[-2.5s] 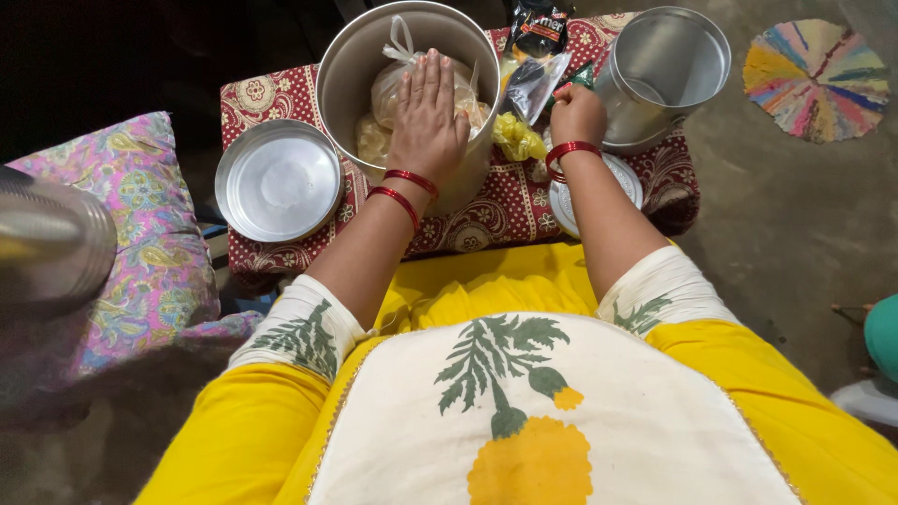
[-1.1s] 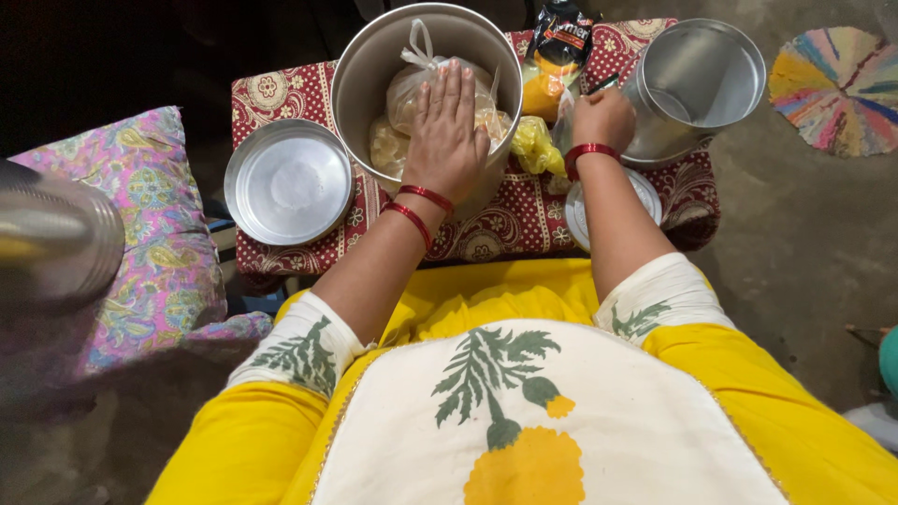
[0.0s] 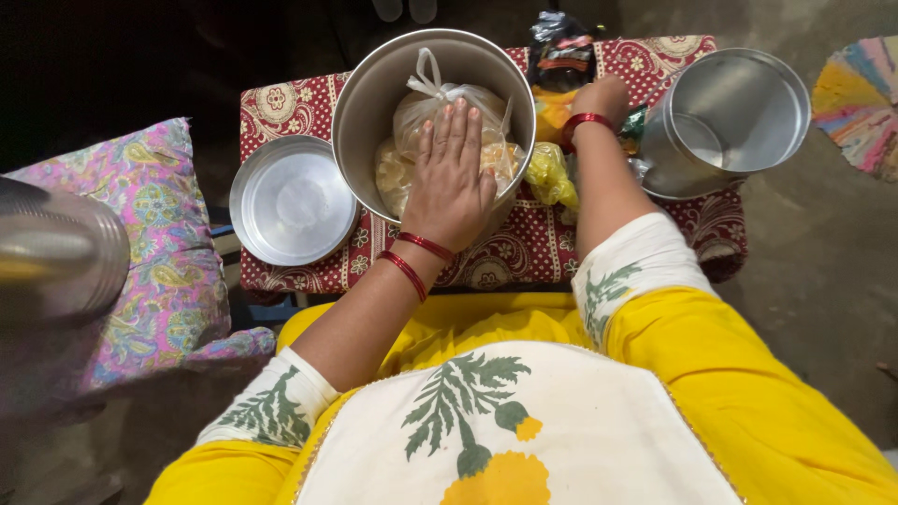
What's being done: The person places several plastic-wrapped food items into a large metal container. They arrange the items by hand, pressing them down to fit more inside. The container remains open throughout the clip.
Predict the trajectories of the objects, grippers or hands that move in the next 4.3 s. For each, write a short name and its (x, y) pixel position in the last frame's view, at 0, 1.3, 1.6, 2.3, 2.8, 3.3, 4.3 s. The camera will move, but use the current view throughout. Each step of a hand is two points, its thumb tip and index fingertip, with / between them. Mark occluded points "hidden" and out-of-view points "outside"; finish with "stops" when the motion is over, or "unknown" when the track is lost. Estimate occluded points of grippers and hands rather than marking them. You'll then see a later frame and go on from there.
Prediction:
black and orange spice packet: (558, 73) hidden hidden (408, 143) (412, 176) hidden hidden
left hand: (487, 170)/(471, 109) (467, 156)/(438, 105) (416, 144)/(380, 100) (380, 157)/(349, 113) (394, 158)/(362, 119) (401, 151)/(367, 112) (440, 151)/(407, 104)

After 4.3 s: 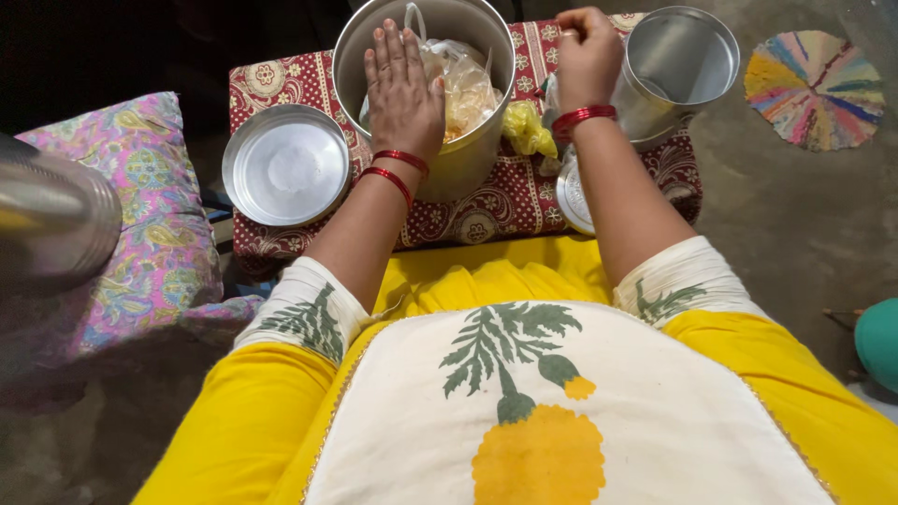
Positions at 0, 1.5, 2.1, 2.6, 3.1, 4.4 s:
yellow plastic bag: (526, 130) (529, 110) (533, 1) (435, 13) (363, 23) (367, 49)
left hand: (436, 77)/(404, 28) (441, 78)/(410, 23) (438, 78)/(408, 26) (438, 84)/(429, 59) (435, 83)/(425, 62) (439, 85)/(411, 33)
right hand: (571, 31)/(561, 21) (559, 93)/(553, 93) outside unknown

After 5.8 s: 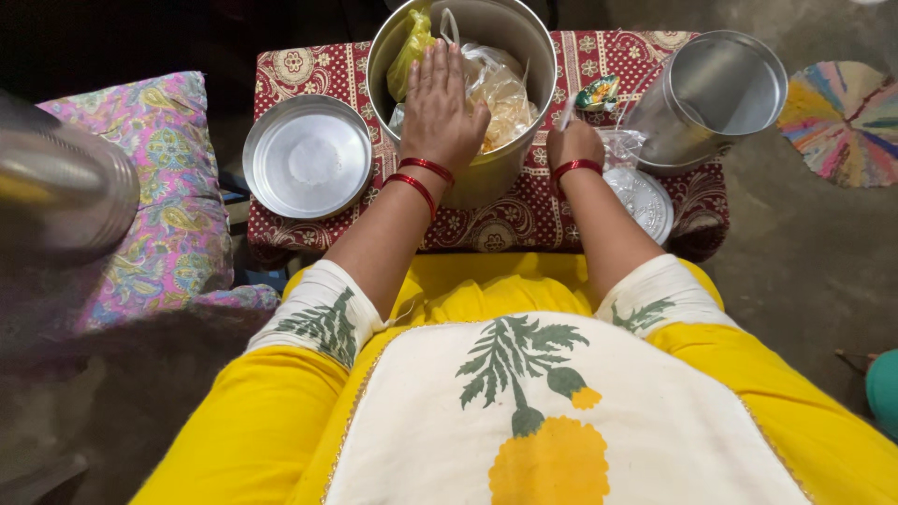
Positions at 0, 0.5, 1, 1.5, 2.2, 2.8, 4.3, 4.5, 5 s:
clear bag of black seeds: (564, 121) (610, 53) (555, 25) (520, 28) (487, 31) stops
clear bag of round pale pieces: (619, 146) (619, 146) (619, 146) (619, 146) (619, 146) (599, 155) hidden (488, 71) (473, 81)
left hand: (479, 98)/(451, 45) (476, 95)/(448, 40) (477, 93)/(448, 41) (484, 93)/(450, 40) (476, 99)/(446, 47) (472, 101)/(444, 44) (461, 97)/(435, 41) stops
right hand: (560, 131)/(560, 142) (633, 15)/(642, 21) outside unknown

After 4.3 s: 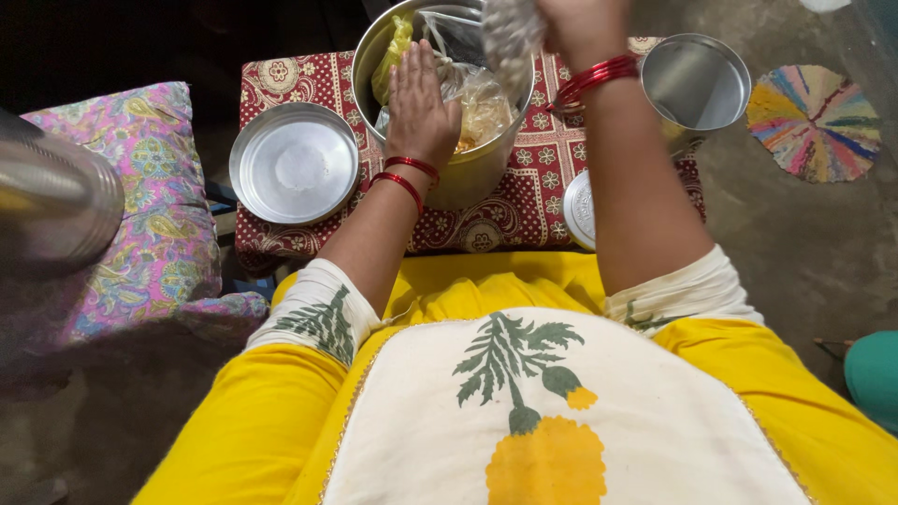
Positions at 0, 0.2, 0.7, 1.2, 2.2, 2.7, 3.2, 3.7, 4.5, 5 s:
clear bag of round pale pieces: hidden (471, 65) (456, 78) (457, 75) (470, 83) stops
small green packet: (576, 93) (576, 93) (576, 93) (576, 93) (578, 99) (573, 103) (581, 25) (525, 30) (499, 76) (501, 73)
left hand: (446, 97)/(419, 43) (445, 100)/(420, 41) (445, 99)/(422, 43) (452, 96)/(426, 40) (448, 109)/(429, 50) (448, 108)/(428, 48) (452, 95)/(428, 45) (452, 92)/(429, 42) (460, 93)/(433, 45) (480, 99)/(438, 47)

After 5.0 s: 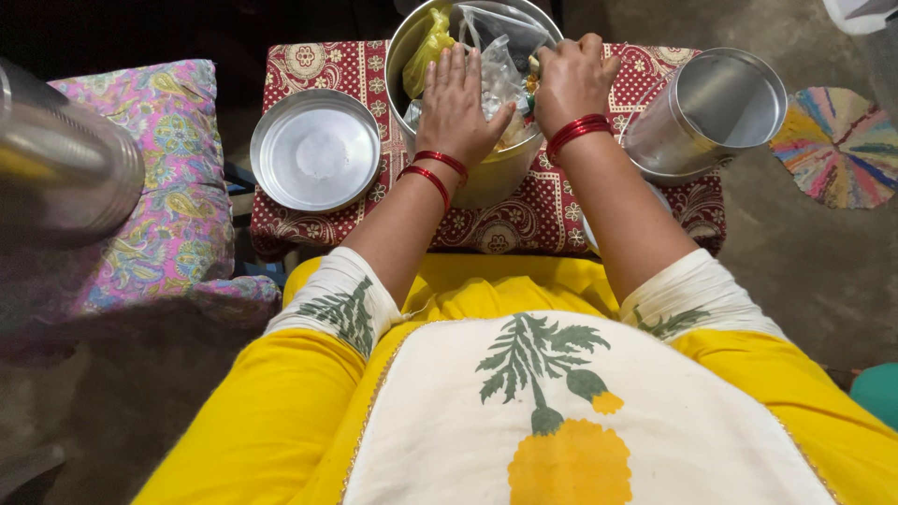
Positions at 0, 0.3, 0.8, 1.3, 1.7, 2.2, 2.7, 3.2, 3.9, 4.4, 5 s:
clear bag of black seeds: (507, 31) (507, 31) (507, 31) (507, 31) (507, 31) (507, 31) (507, 31) (507, 31) (507, 31) (478, 20) (490, 16)
clear bag of round pale pieces: (500, 81) (500, 81) (500, 81) (490, 70) (480, 91) (479, 94) (476, 93) (480, 94) (482, 91) (491, 96) (491, 96)
small green packet: (532, 79) (533, 89) (544, 77) (556, 64) (556, 64) (556, 64) (556, 64) (556, 64) (556, 64) hidden hidden
left hand: (509, 102)/(471, 47) (508, 107)/(473, 48) (493, 103)/(470, 44) (482, 91)/(466, 37) (451, 92)/(444, 46) (440, 92)/(437, 96) (430, 96)/(437, 102) (449, 82)/(452, 49) (441, 91)/(440, 32) (439, 87)/(466, 20) (437, 90)/(446, 29)
right hand: (550, 74)/(541, 66) (551, 83)/(541, 76) (533, 73)/(516, 57) (497, 77)/(496, 66) (499, 86)/(493, 76) (493, 90)/(491, 79) (490, 90)/(491, 82) (498, 88)/(500, 85) (507, 79)/(506, 45) (502, 25)/(495, 11) outside

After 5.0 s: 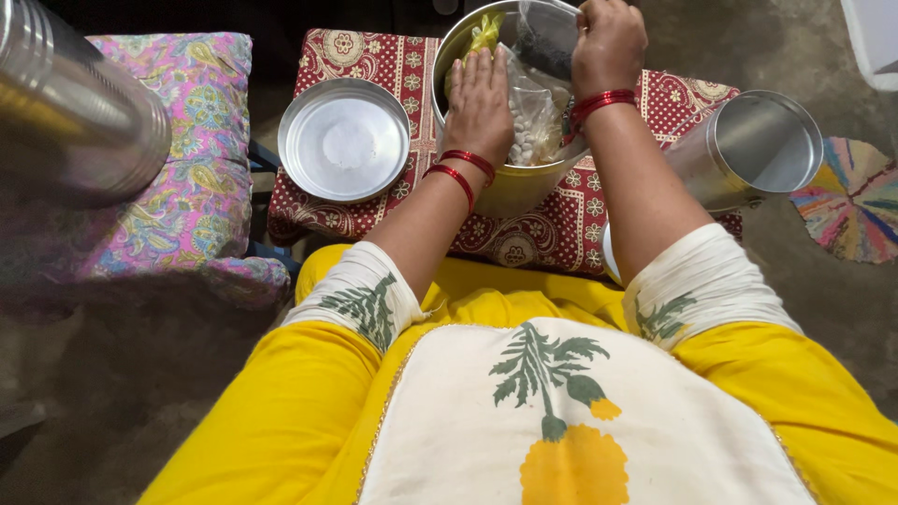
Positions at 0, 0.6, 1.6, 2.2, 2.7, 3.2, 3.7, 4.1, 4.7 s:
clear bag of round pale pieces: (532, 118) (532, 118) (533, 111) (533, 85) (538, 85) (534, 100) (528, 104) (527, 108) (526, 47)
left hand: (480, 104)/(497, 46) (483, 105)/(495, 47) (483, 102)/(491, 45) (487, 103)/(490, 48) (501, 103)/(483, 33) (520, 114)/(492, 36) (498, 110)/(495, 36) stops
right hand: (582, 22)/(580, 24) (571, 36)/(574, 18) (553, 96)/(559, 79) (563, 81)/(565, 73) (576, 76)/(585, 72) (567, 72)/(563, 56) (542, 57)/(545, 57) (531, 78)/(542, 76) (557, 40)/(554, 25)

